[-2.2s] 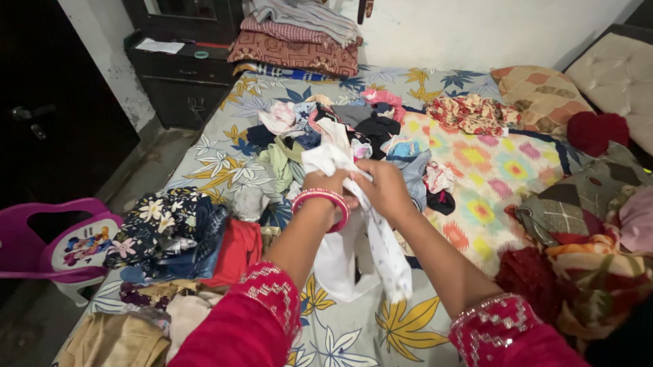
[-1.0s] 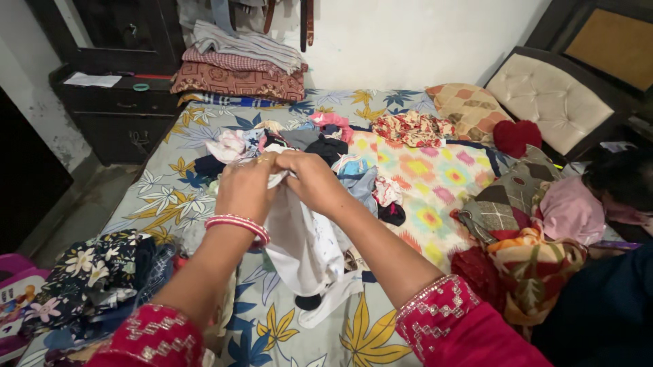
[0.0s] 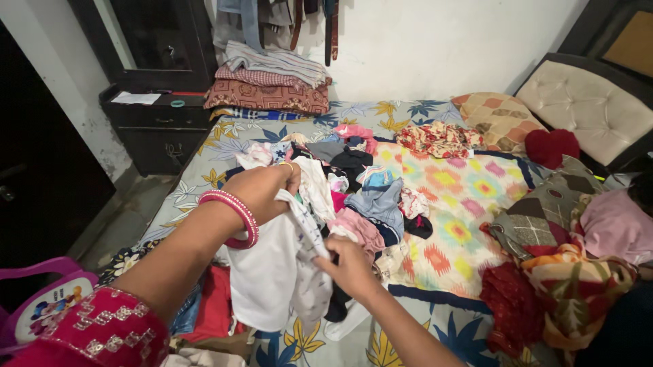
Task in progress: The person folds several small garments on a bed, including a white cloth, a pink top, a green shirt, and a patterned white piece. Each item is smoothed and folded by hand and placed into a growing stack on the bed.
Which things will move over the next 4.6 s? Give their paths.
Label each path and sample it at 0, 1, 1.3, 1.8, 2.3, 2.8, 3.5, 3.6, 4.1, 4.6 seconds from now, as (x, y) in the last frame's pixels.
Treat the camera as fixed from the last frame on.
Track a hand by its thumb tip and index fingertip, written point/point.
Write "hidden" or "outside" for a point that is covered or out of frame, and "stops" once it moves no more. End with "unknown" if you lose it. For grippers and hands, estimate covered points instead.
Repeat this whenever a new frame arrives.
white garment: (278, 263) (309, 285) (324, 268) (314, 271) (323, 259) (331, 250) (326, 243) (312, 257) (313, 285) (321, 291)
left hand: (284, 208)/(285, 192) (333, 225)/(314, 210) (347, 191)/(320, 192) (315, 168)/(258, 171) (320, 263)/(328, 193) (318, 248)/(308, 218) (292, 267)/(288, 265) (279, 267)/(294, 263) (296, 282)/(319, 279) (314, 277)/(301, 259)
right hand: (316, 261)/(322, 254) (355, 258)/(352, 244) (342, 250)/(337, 243) (308, 251)/(316, 232) (325, 237)/(323, 219) (348, 233)/(349, 217) (337, 241)/(354, 225) (321, 259)/(331, 231) (323, 274)/(322, 267) (325, 284)/(322, 263)

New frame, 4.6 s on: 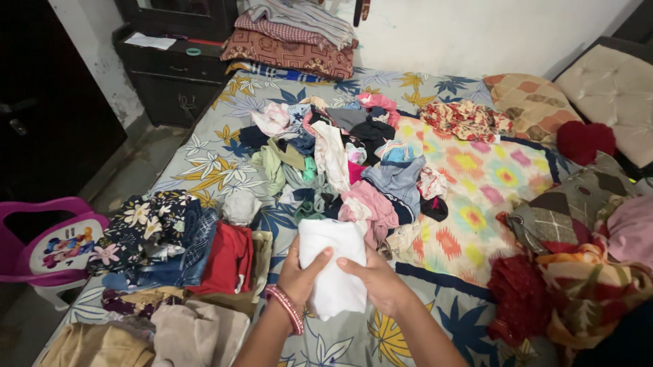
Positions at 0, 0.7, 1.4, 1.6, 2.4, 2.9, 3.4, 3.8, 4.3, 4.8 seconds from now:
white garment: (333, 265) (336, 273) (152, 358) outside outside outside (72, 365) (145, 295) (148, 303) (82, 349)
mustard yellow garment: (97, 347) (97, 347) (97, 347) (97, 347) (97, 347) (97, 347) (97, 347) (103, 366) outside outside
left hand: (327, 251)/(314, 231) (339, 282)/(312, 228) (154, 345)/(156, 303) outside/(114, 331) outside/(71, 366) outside outside outside/(69, 357) outside outside
right hand: (338, 261)/(336, 238) (327, 221)/(344, 231) (177, 310)/(182, 288) (147, 344)/(161, 320) (99, 360)/(115, 336) outside/(70, 322) (94, 346)/(100, 331) (161, 285)/(169, 268) (164, 292)/(171, 272) (107, 326)/(113, 314)

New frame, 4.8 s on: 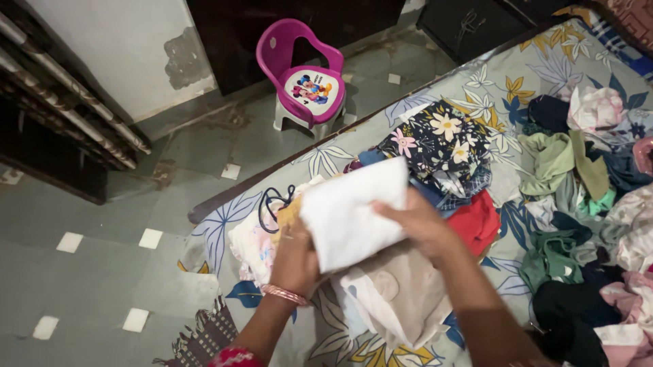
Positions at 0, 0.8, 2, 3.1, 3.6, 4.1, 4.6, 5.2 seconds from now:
white garment: (355, 212) (329, 226) (433, 212) stops
pink garment with white panel: (626, 316) (626, 316) (626, 316) outside outside outside outside outside
mustard yellow garment: (289, 214) (306, 198) hidden hidden hidden hidden hidden hidden
left hand: (318, 242)/(316, 218) (337, 267)/(324, 211) (632, 229)/(615, 201) outside outside outside outside outside
right hand: (375, 207)/(373, 197) (344, 224)/(357, 204) (608, 255)/(615, 237) outside outside outside outside outside

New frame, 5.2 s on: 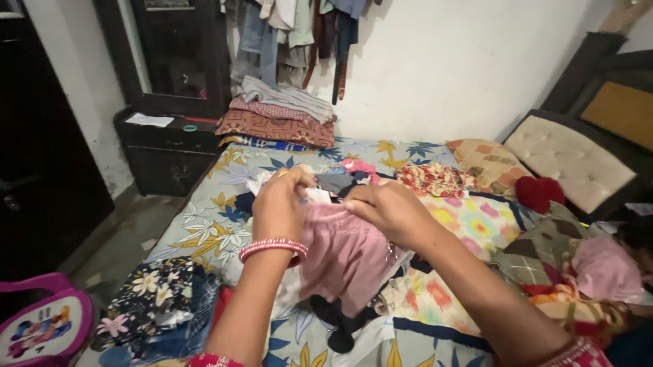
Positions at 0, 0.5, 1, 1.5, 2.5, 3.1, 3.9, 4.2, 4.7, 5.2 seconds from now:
pink garment with white panel: (337, 250) (366, 287) (328, 262) (342, 293) (350, 311) (327, 306) (289, 287) (284, 300) (282, 306) (294, 315)
left hand: (297, 184)/(311, 176) (360, 220)/(348, 213) (330, 230)/(318, 220) (324, 202)/(304, 184) (340, 263)/(348, 260) (304, 235)/(297, 246) (290, 273)/(322, 276) (269, 276)/(301, 278) (253, 295)/(285, 294) (283, 316)/(278, 305)
right hand: (349, 207)/(353, 206) (349, 208)/(361, 209) (360, 234)/(370, 215) (328, 204)/(330, 198) (351, 208)/(354, 201) (341, 263)/(340, 253) (306, 253)/(293, 252) (309, 269)/(305, 269) (303, 282)/(295, 291) (308, 303)/(309, 288)

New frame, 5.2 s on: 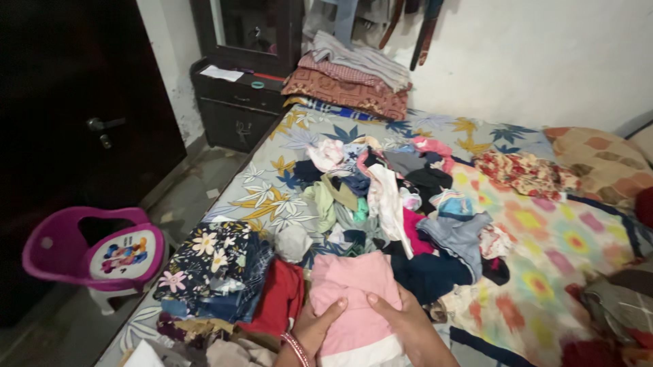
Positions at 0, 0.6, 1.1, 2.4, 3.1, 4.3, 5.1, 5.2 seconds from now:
pink garment with white panel: (354, 306) (321, 270) (262, 211) (225, 238) (232, 224) (232, 224) hidden hidden
green garment with white stripe: (359, 245) (359, 245) (359, 245) (359, 245) (359, 245) (341, 227) (304, 275) (290, 294)
left hand: (341, 302)/(335, 287) (254, 241)/(239, 233) (221, 267)/(221, 250) (243, 301)/(227, 259) (215, 265)/(205, 253) (270, 249)/(256, 229) (280, 255)/(254, 209) (270, 272)/(241, 219)
right hand: (372, 297)/(370, 279) (332, 260)/(338, 248) (267, 205)/(270, 190) (237, 235)/(228, 226) (229, 285)/(218, 260) (363, 229)/(361, 219) (355, 260)/(342, 249) (349, 260)/(347, 249)

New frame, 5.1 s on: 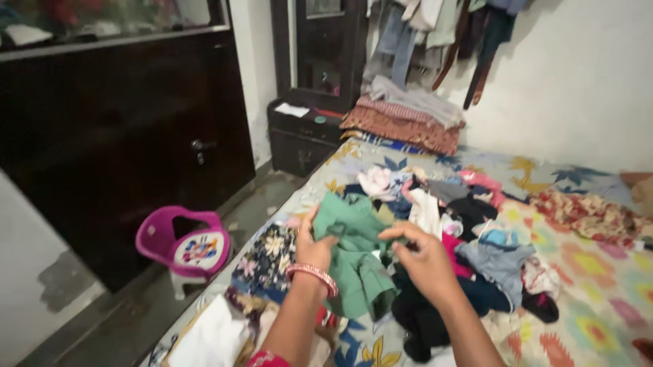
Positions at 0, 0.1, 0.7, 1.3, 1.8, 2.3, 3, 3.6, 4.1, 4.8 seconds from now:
green garment with white stripe: (354, 253) (345, 260) (330, 299) (236, 314) (237, 321) (242, 317) (262, 279) (209, 343) (192, 347) (189, 347)
left hand: (338, 238)/(322, 205) (330, 248)/(313, 210) (325, 290)/(304, 232) (267, 269)/(258, 252) (231, 269)/(250, 258) (256, 252)/(245, 228) (278, 302)/(257, 271) (190, 350)/(183, 337) (210, 360)/(204, 331) outside/(200, 335)
right hand: (393, 245)/(384, 236) (388, 245)/(388, 236) (341, 231)/(320, 225) (274, 264)/(271, 236) (274, 283)/(263, 271) (253, 276)/(250, 259) (266, 224)/(267, 208) (256, 276)/(266, 269) (240, 299)/(246, 285) (272, 341)/(272, 327)

